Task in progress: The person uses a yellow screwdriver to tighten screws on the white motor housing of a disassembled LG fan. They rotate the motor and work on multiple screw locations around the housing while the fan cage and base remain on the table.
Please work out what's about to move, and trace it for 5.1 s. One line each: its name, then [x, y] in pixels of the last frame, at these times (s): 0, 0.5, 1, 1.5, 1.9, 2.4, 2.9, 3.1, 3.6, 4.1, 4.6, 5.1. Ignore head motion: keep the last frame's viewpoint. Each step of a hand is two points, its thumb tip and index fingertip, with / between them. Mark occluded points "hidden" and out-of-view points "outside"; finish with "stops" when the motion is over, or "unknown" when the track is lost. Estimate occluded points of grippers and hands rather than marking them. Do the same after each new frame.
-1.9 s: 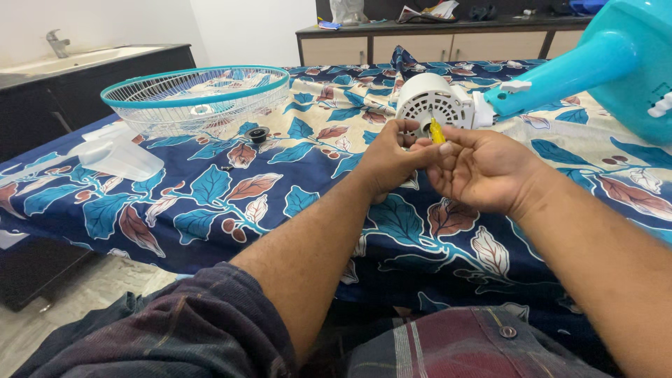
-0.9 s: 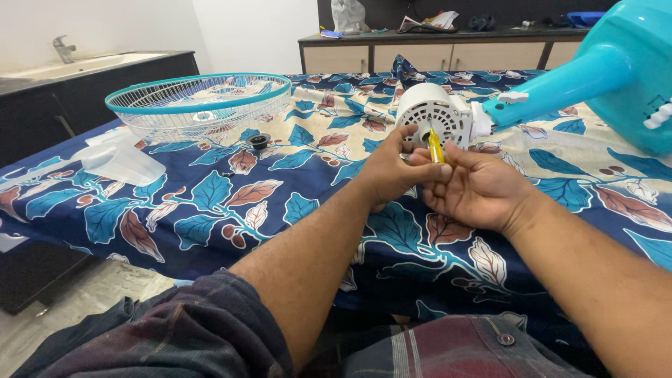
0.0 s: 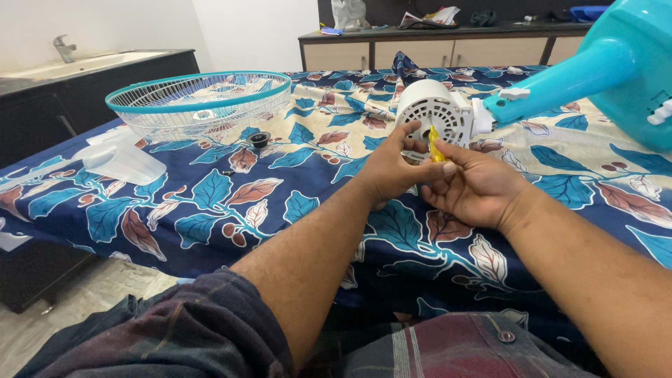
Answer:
yellow screwdriver: [434, 143] [433, 139] [434, 138] [448, 140] [466, 123] [458, 123] [458, 119] [462, 124] [489, 117] [480, 121] [461, 137] [460, 146]
left hand: [447, 170]/[417, 125] [448, 163]/[415, 125] [447, 164]/[415, 126] [450, 162]/[419, 119] [433, 139]/[433, 160] [436, 132]/[437, 151] [437, 137]/[436, 157] [438, 134]/[439, 152] [437, 115]/[416, 121] [435, 116]/[423, 116] [356, 135]/[343, 143] [270, 158]/[251, 154]
right hand: [443, 141]/[426, 149] [440, 138]/[422, 148] [441, 140]/[429, 152] [457, 144]/[434, 146] [473, 127]/[479, 147] [458, 131]/[465, 123] [465, 119]/[460, 118] [477, 126]/[474, 132] [490, 123]/[501, 151] [484, 127]/[483, 148] [467, 144]/[480, 170] [463, 149]/[474, 165]

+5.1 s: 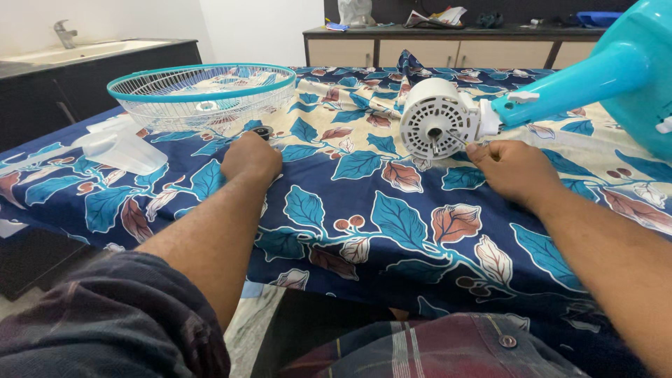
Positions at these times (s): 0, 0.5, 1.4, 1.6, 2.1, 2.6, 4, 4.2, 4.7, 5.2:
yellow screwdriver: [466, 145] [477, 146] [453, 145] [377, 97] [338, 148] hidden [352, 153] stops
turquoise fan body with white motor: [562, 91] [562, 91] [562, 91] [562, 91] [562, 91] [562, 91] [569, 82] [571, 82] [570, 80] [573, 87]
left hand: [275, 152]/[256, 147] [283, 149]/[246, 134] [416, 135]/[415, 136] [344, 117]/[341, 115] [331, 160]/[309, 157] [355, 34]/[379, 52] [443, 141]/[429, 156] [448, 149]/[430, 154] stops
right hand: [469, 149]/[480, 165] [464, 149]/[482, 160] [459, 170]/[476, 147] [470, 157]/[491, 137] [471, 157]/[486, 152] [446, 97]/[362, 123] [523, 112]/[541, 93] [508, 103]/[519, 90] [527, 102]/[526, 89] [514, 96]/[537, 99]

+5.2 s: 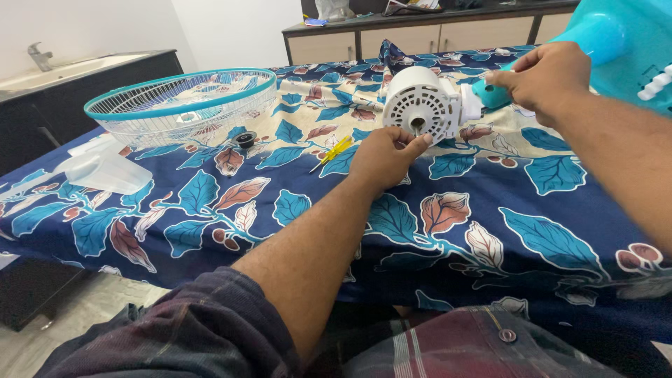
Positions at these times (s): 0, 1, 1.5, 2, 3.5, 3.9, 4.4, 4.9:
turquoise fan body with white motor: [546, 66] [537, 74] [529, 75] [531, 73] [541, 67] [539, 70] stops
right hand: [491, 80]/[514, 81] [483, 94]/[494, 82] [522, 64]/[531, 55] [527, 79]/[520, 65] [495, 80]/[516, 77] [512, 83]/[512, 66] [493, 88]/[508, 78] [494, 78]/[523, 76]

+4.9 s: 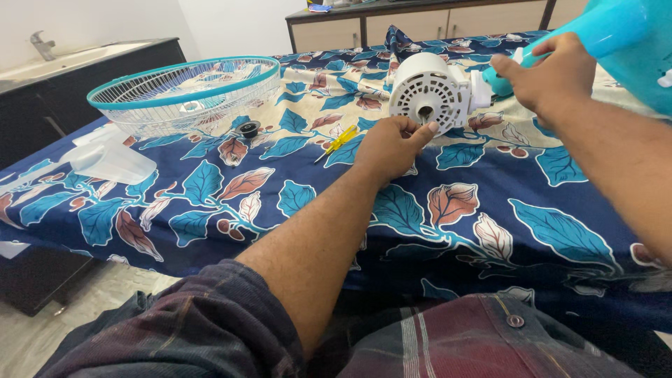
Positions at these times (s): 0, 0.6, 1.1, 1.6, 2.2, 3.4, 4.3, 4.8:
yellow screwdriver: [338, 143] [338, 143] [338, 143] [338, 143] [338, 143] [481, 113] [533, 124] [537, 108]
turquoise fan body with white motor: [552, 54] [552, 52] [541, 60] [546, 51] [551, 55] [556, 54] [542, 56] [531, 51]
white plastic wing knob: [518, 56] [516, 61] [517, 62] [492, 38] hidden hidden hidden hidden
left hand: [436, 129]/[421, 141] [438, 129]/[425, 141] [436, 129]/[424, 139] [436, 128]/[425, 139] [437, 129]/[422, 140] [470, 123]/[469, 117] [418, 102]/[432, 124] [410, 88]/[423, 104]
right hand: [507, 61]/[538, 58] [507, 68]/[528, 54] [529, 49]/[541, 46] [549, 61]/[538, 57] [486, 128]/[477, 127] [504, 83]/[482, 117] [563, 74]/[557, 79] [564, 32]/[552, 57]

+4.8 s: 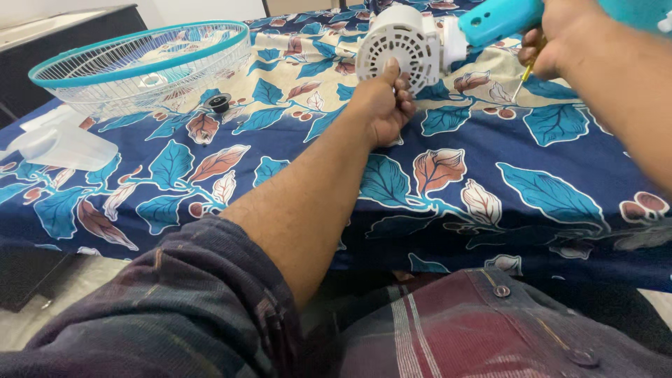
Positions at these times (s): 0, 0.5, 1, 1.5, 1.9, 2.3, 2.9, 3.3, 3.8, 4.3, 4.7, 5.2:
yellow screwdriver: [526, 73] [495, 73] [486, 101] [457, 95] outside outside outside outside outside outside outside outside
turquoise fan body with white motor: [520, 13] [500, 3] [499, 13] [513, 9] [505, 12] [498, 9] [496, 11] [495, 16] [499, 12] [505, 12] [503, 15] [503, 18]
left hand: [393, 58]/[407, 75] [369, 54]/[382, 78] [388, 74]/[388, 95] [386, 43]/[361, 23] [413, 97]/[419, 37] [413, 101]/[421, 42] [410, 96]/[420, 39] [413, 97]/[424, 38] outside outside outside outside
right hand: outside/[542, 18] outside/[497, 10] [509, 19]/[503, 37] [455, 72]/[468, 58] outside outside outside outside outside [491, 58]/outside [488, 58]/outside [489, 59]/outside

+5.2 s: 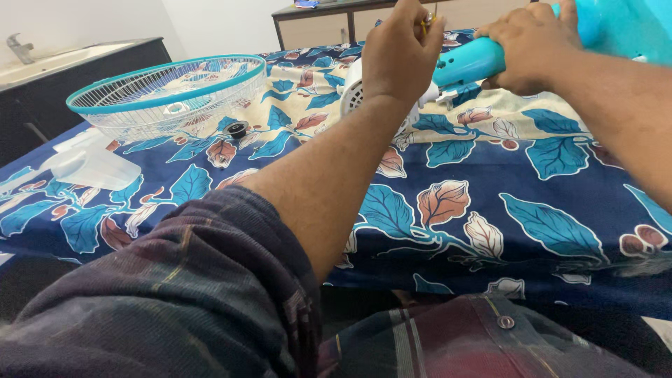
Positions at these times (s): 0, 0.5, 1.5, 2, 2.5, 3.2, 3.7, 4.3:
yellow screwdriver: [428, 25] [439, 22] [451, 20] [444, 26] [452, 26] [456, 29] [459, 27] [448, 27]
turquoise fan body with white motor: [499, 55] [536, 36] [498, 55] [496, 54] [500, 51] [512, 46] stops
left hand: [442, 20]/[425, 23] [463, 22]/[429, 26] [415, 113]/[392, 72] [415, 113]/[393, 72] [414, 113]/[392, 72] [413, 115]/[388, 74] stops
right hand: [487, 91]/[477, 36] [438, 57]/[456, 14] [452, 16]/outside [440, 9]/[445, 1] [456, 6]/outside [454, 11]/outside [459, 10]/outside [450, 5]/outside

